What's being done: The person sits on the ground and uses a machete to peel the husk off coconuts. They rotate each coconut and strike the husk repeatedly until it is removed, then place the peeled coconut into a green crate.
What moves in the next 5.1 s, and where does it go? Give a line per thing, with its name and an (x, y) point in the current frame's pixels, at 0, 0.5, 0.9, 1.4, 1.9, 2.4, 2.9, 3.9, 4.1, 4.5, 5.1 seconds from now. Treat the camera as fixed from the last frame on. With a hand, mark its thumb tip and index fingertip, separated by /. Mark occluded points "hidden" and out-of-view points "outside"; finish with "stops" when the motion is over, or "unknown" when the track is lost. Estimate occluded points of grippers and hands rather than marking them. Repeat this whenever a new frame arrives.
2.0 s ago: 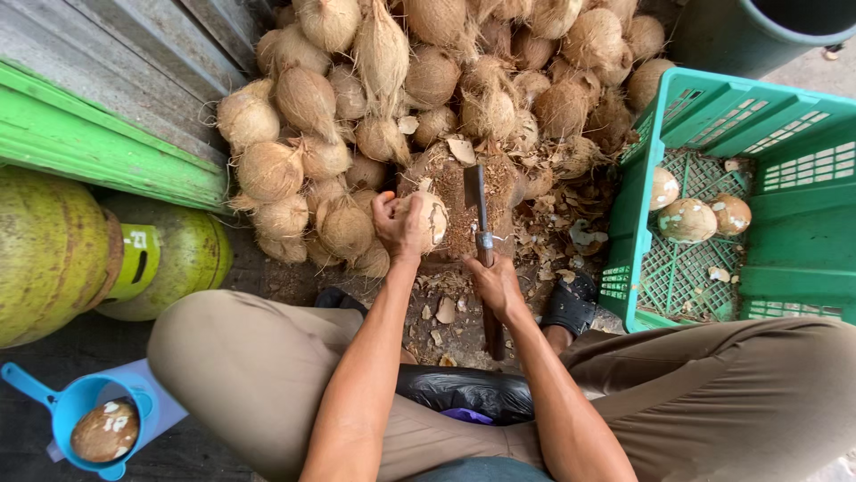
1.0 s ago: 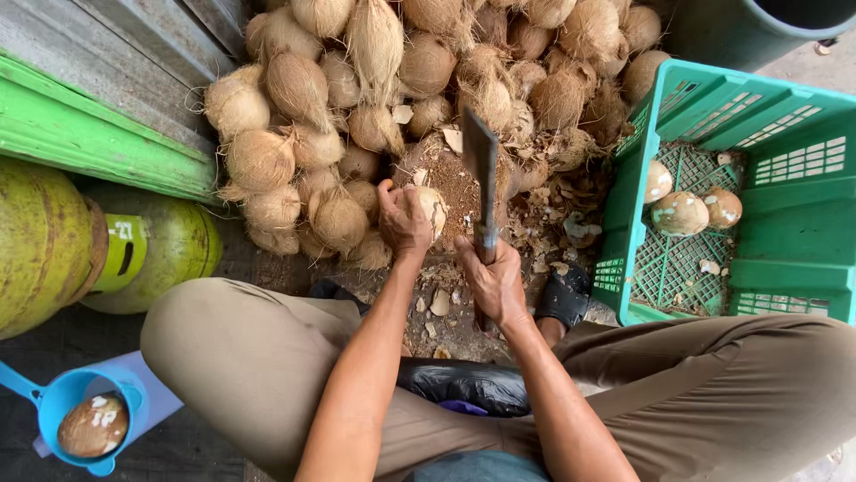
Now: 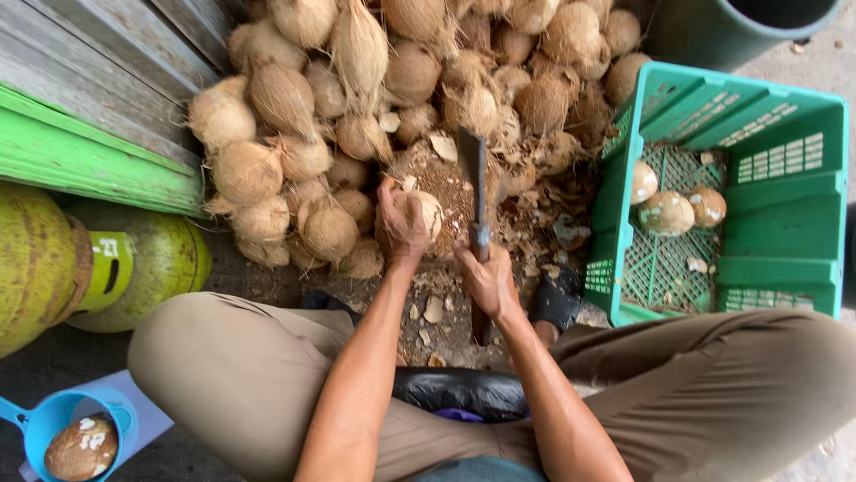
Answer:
machete with wooden handle: (480, 238) (459, 252) (460, 254) (473, 244) (478, 244) (459, 245) (467, 244) (462, 243) (465, 247) (474, 239) (441, 221)
pale coconut with cracked shell: (417, 217) (416, 217) (404, 221) (408, 224) (411, 219) (410, 216) (412, 220) (409, 219) (409, 220) (410, 223) (407, 246)
left hand: (411, 197)/(390, 181) (416, 189)/(400, 181) (391, 190)/(387, 202) (393, 201)/(387, 206) (405, 209)/(392, 195) (402, 186)/(394, 192) (409, 200)/(390, 194) (405, 192)/(387, 194) (404, 192)/(384, 195) (410, 197)/(376, 197) outside
right hand: (456, 249)/(466, 270) (445, 261)/(445, 271) (449, 261)/(457, 272) (457, 256)/(461, 271) (458, 249)/(454, 262) (441, 258)/(451, 277) (451, 257)/(459, 277) (448, 253)/(443, 262) (446, 259)/(450, 273) (450, 241)/(467, 258) (415, 243)/(430, 224)

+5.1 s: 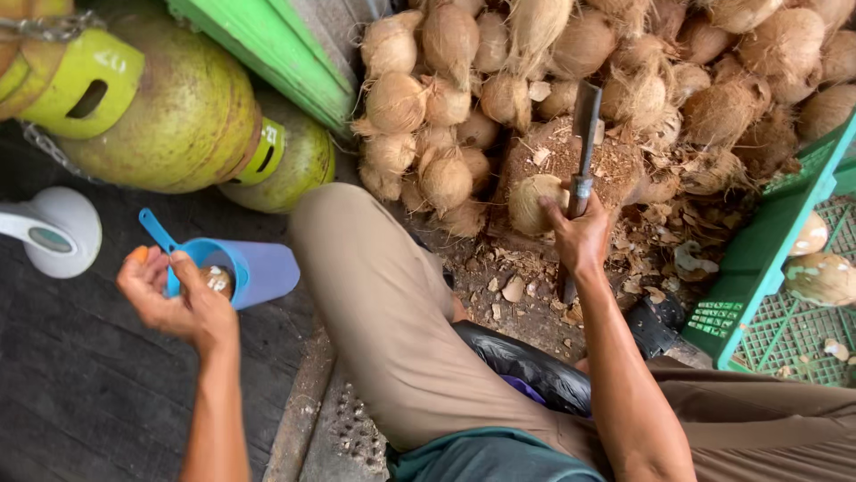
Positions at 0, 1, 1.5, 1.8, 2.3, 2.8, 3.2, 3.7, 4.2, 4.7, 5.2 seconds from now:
machete with wooden handle: (579, 190) (576, 188) (560, 174) (588, 187) (613, 185) (626, 204) (604, 229) (614, 222) (617, 212) (654, 192) (595, 206)
pale coconut with cracked shell: (535, 204) (548, 197) (548, 187) (569, 200) (576, 181) (546, 165) (544, 171) (547, 169) (545, 168) (552, 164) (550, 161)
peeled brown coconut with white patches: (214, 283) (312, 123) outside outside stops
left hand: (195, 254)/(159, 249) (297, 142)/(131, 48) outside/(785, 167) (775, 155)/(745, 105) (591, 162)/(569, 141) (578, 155)/(530, 146) (553, 147)/(533, 148) (569, 167)/(532, 146) (546, 128)/(536, 146) (544, 135)/(536, 148) (554, 128)/(532, 132)
right hand: (546, 202)/(565, 191) (551, 194)/(559, 197) (549, 197)/(561, 176) (576, 199)/(582, 183) (595, 188)/(596, 186) (604, 207)/(604, 216) (586, 230)/(586, 247) (596, 225)/(593, 243) (595, 214)/(590, 226) (611, 201)/(605, 223) (585, 196)/(583, 221)

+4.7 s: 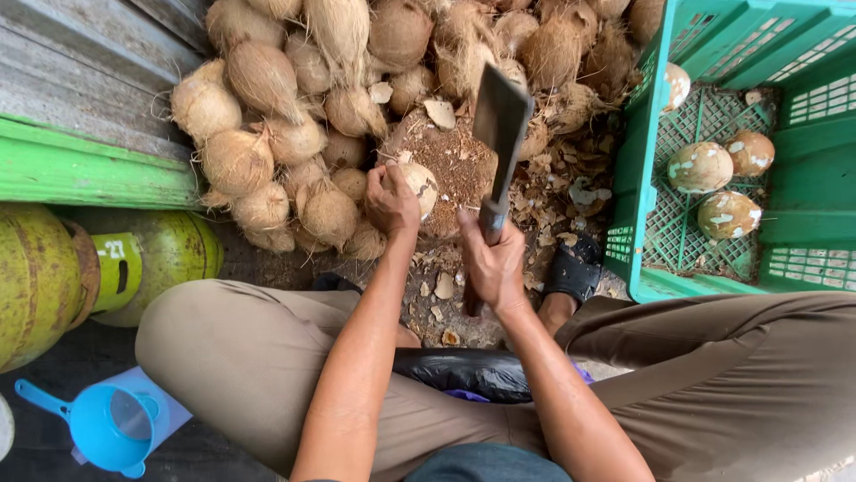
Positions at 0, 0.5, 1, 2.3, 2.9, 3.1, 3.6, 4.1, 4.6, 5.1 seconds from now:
machete with wooden handle: (494, 204) (454, 231) (460, 238) (464, 230) (485, 218) (494, 212) (460, 236) (461, 233) (469, 228) (469, 230)
left hand: (388, 169)/(389, 180) (390, 163)/(376, 170) (397, 166)/(374, 173) (397, 175)/(391, 184) (401, 176)/(391, 171) (405, 175)/(398, 174) (408, 171)/(391, 169) (405, 177)/(389, 176) (402, 166)/(391, 168) (407, 166)/(391, 163)
right hand: (460, 229)/(466, 249) (440, 227)/(450, 250) (449, 242)/(450, 252) (446, 237)/(457, 257) (467, 226)/(474, 243) (464, 224)/(468, 244) (440, 242)/(444, 253) (451, 245)/(460, 260) (452, 237)/(452, 248) (454, 231)/(465, 250)

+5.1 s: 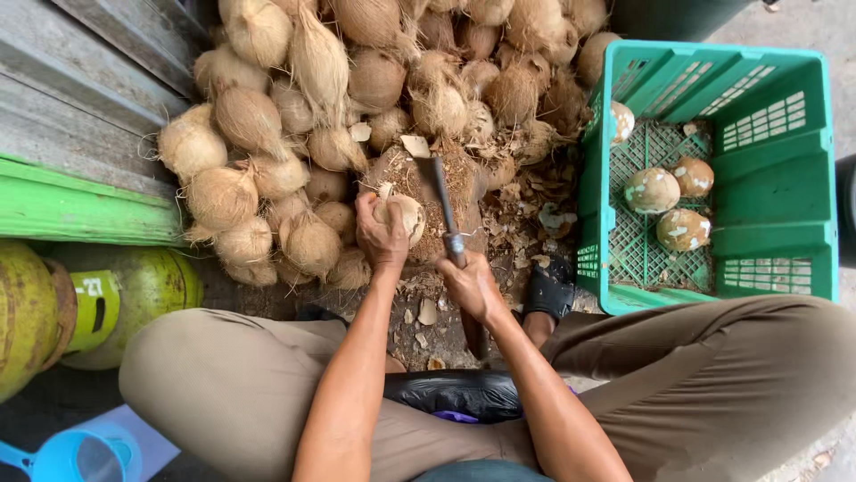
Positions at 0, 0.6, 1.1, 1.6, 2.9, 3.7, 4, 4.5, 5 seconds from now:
machete with wooden handle: (453, 246) (450, 247) (452, 254) (461, 237) (445, 258) (472, 242) (454, 238) (454, 258) (456, 245)
left hand: (392, 187)/(376, 185) (396, 200)/(380, 198) (401, 201)/(371, 197) (380, 196)/(375, 195) (385, 198)/(382, 205) (388, 200)/(383, 209) (384, 198)/(379, 208) (386, 191)/(368, 201) (386, 193)/(354, 190)
right hand: (439, 248)/(450, 266) (435, 252)/(447, 273) (436, 265)/(445, 275) (444, 248)/(454, 264) (431, 272)/(440, 283) (439, 254)/(447, 276) (439, 260)/(441, 276) (442, 267)/(450, 274) (438, 248)/(448, 270)

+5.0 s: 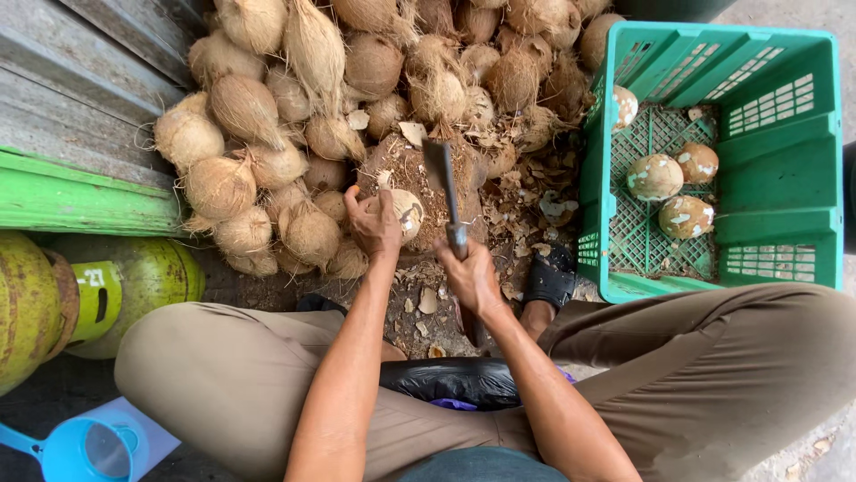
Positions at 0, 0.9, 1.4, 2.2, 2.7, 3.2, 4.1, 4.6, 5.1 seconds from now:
machete with wooden handle: (456, 236) (446, 251) (455, 233) (450, 242) (458, 231) (444, 238) (466, 224) (467, 232) (447, 238)
left hand: (386, 184)/(353, 182) (386, 182)/(354, 185) (409, 180)/(370, 180) (394, 192)/(369, 190) (386, 192)/(358, 181) (403, 188)/(371, 185) (392, 182)/(381, 195) (383, 176)/(380, 193) (383, 169)/(369, 177)
right hand: (437, 240)/(447, 261) (425, 251)/(430, 262) (438, 246)/(440, 260) (438, 264)/(449, 277) (440, 241)/(450, 260) (436, 252)/(442, 266) (446, 243)/(458, 257) (438, 235)/(447, 258) (426, 244)/(433, 259)

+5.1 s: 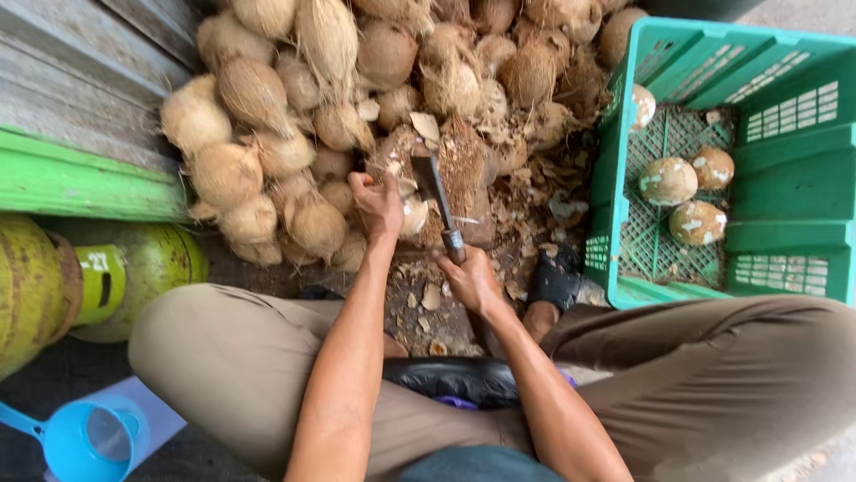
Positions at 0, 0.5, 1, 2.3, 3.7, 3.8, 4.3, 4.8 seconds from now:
machete with wooden handle: (453, 242) (465, 231) (474, 211) (478, 227) (453, 242) (454, 241) (462, 227) (447, 245)
left hand: (392, 169)/(377, 177) (390, 174)/(372, 179) (397, 184)/(378, 187) (398, 178)/(395, 182) (402, 185)/(394, 189) (402, 183)/(395, 186) (389, 186)/(385, 188) (376, 185)/(387, 197)
right hand: (432, 248)/(438, 263) (445, 236)/(454, 261) (451, 238)/(455, 263) (452, 241)/(459, 266) (440, 248)/(450, 265) (439, 248)/(449, 263) (446, 248)/(453, 263) (433, 254)/(441, 264)

